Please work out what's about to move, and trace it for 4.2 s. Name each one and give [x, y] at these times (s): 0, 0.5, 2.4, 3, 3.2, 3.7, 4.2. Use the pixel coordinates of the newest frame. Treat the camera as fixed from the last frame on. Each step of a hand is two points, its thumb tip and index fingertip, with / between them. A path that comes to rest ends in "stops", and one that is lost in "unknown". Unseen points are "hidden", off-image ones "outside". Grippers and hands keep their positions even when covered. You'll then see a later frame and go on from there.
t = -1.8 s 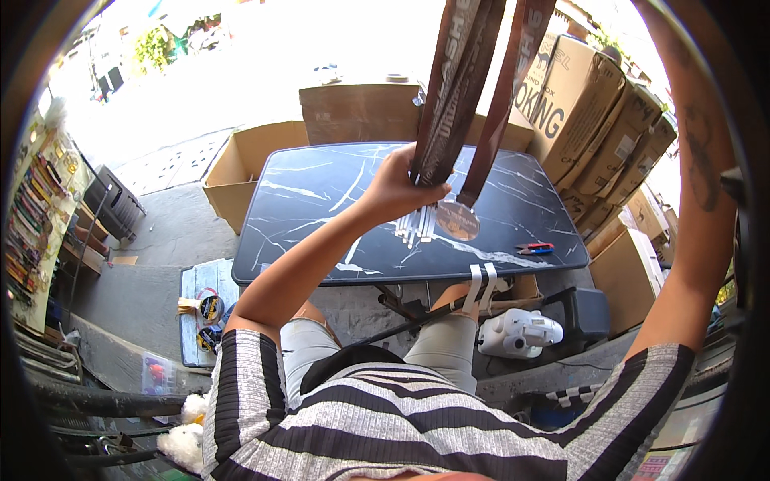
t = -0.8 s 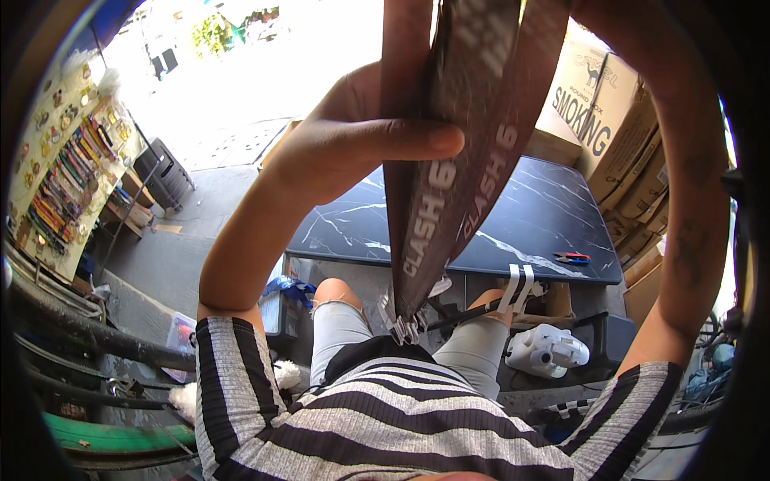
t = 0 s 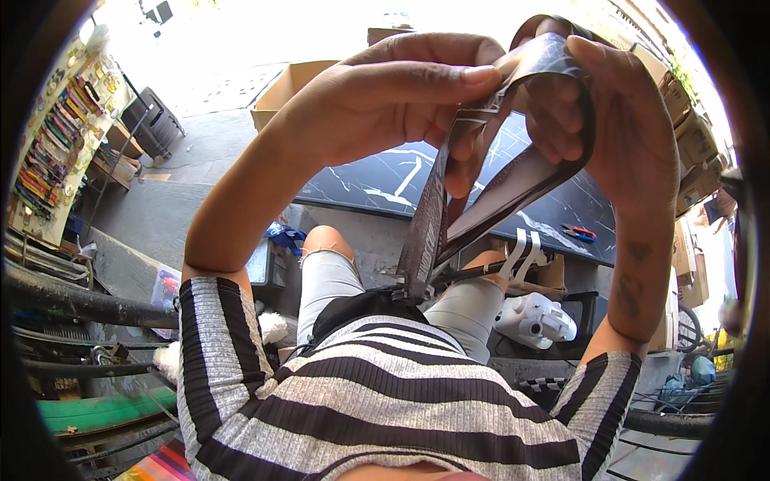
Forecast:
bunch of medals with brown ribbons: [475, 180] [472, 177] [426, 220] [450, 235] [463, 236] [472, 243] [428, 234]
left hand: [449, 42]/[512, 108] [521, 1]/[553, 88] [435, 235]/[410, 264] [400, 151]/[404, 192] [393, 144]/[396, 187] [375, 128]/[396, 172] [408, 132]/[456, 212]
right hand: [586, 33]/[564, 92] [620, 12]/[590, 53] [436, 221]/[435, 225] [462, 237]/[464, 253] [463, 247]/[470, 228] [482, 264]/[479, 232] [433, 209]/[423, 197]

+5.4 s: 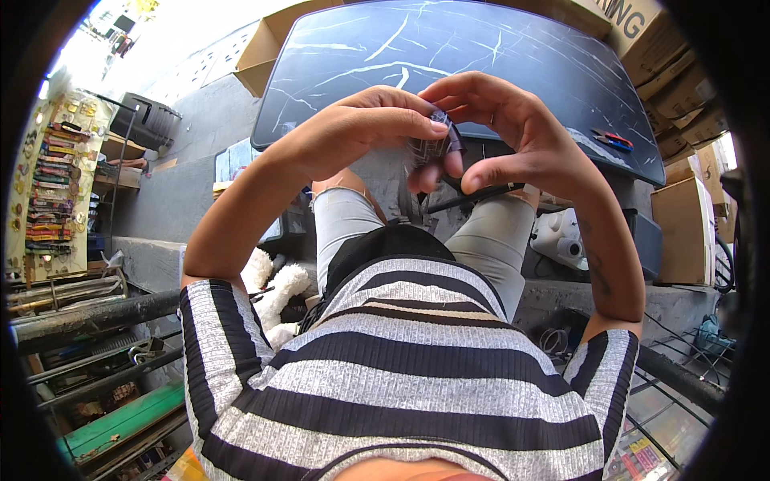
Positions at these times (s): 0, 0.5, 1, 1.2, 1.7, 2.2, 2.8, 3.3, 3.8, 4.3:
bunch of medals with brown ribbons: [431, 147] [429, 181] [434, 203] [438, 202] [432, 214] [433, 221] [428, 192] [413, 190] [425, 203] [437, 211]
strip of white tape: [547, 153] [547, 153] [547, 153] [547, 153] [547, 153] [547, 153] [547, 153] [548, 171] [427, 178] [432, 179]
left hand: [437, 126]/[447, 158] [429, 198]/[426, 189] [425, 219]/[423, 210] [429, 217]/[434, 208] [441, 215]/[430, 242] [438, 223]/[433, 242] [420, 175]/[436, 214] [408, 169]/[433, 198] [408, 168]/[446, 197] [443, 188]/[462, 206]
right hand: [460, 192]/[428, 101] [452, 196]/[419, 147] [456, 221]/[432, 174] [455, 217]/[432, 171] [455, 232]/[429, 176] [443, 236]/[423, 181] [540, 178]/[548, 169] [550, 180]/[547, 176] [449, 203]/[450, 205] [454, 202]/[459, 208]

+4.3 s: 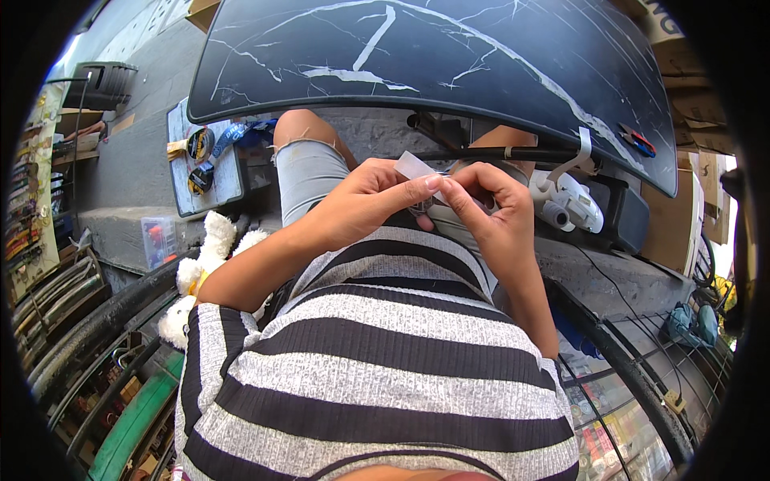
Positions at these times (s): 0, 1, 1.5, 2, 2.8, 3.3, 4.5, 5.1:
bunch of medals with brown ribbons: [420, 204] [397, 218] [414, 194] [422, 196] [391, 201] [433, 215] [429, 197] [406, 204]
strip of white tape: [417, 171] [419, 225] [384, 214] [408, 211] [411, 209] [419, 209] [446, 186] [413, 212]
left hand: [430, 179]/[451, 197] [441, 216]/[435, 227] [396, 194]/[405, 153] [417, 198]/[408, 145] [395, 222]/[403, 186] [396, 226]/[420, 191] [443, 206]/[430, 139] [387, 186]/[439, 133]
right hand: [442, 190]/[447, 194] [441, 174]/[392, 138] [427, 200]/[421, 160] [459, 211]/[438, 173] [438, 206]/[440, 198] [423, 178]/[415, 192] [445, 199]/[448, 178] [425, 220]/[419, 210]

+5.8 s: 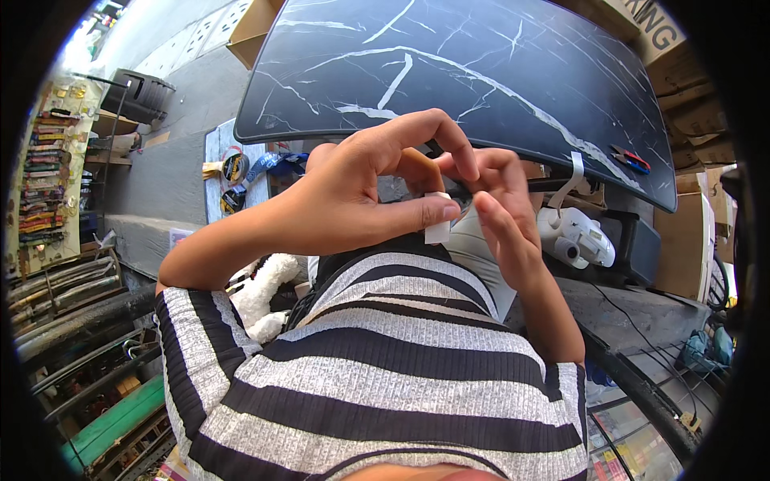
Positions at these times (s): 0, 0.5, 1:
bunch of medals with brown ribbons: [443, 198] [396, 214] [470, 220]
strip of white tape: [437, 220] [401, 213] [464, 209]
left hand: [451, 213]/[460, 173] [403, 234]/[412, 211] [450, 201]/[432, 212]
right hand: [476, 209]/[465, 171] [433, 211]/[420, 207] [486, 207]/[456, 205]

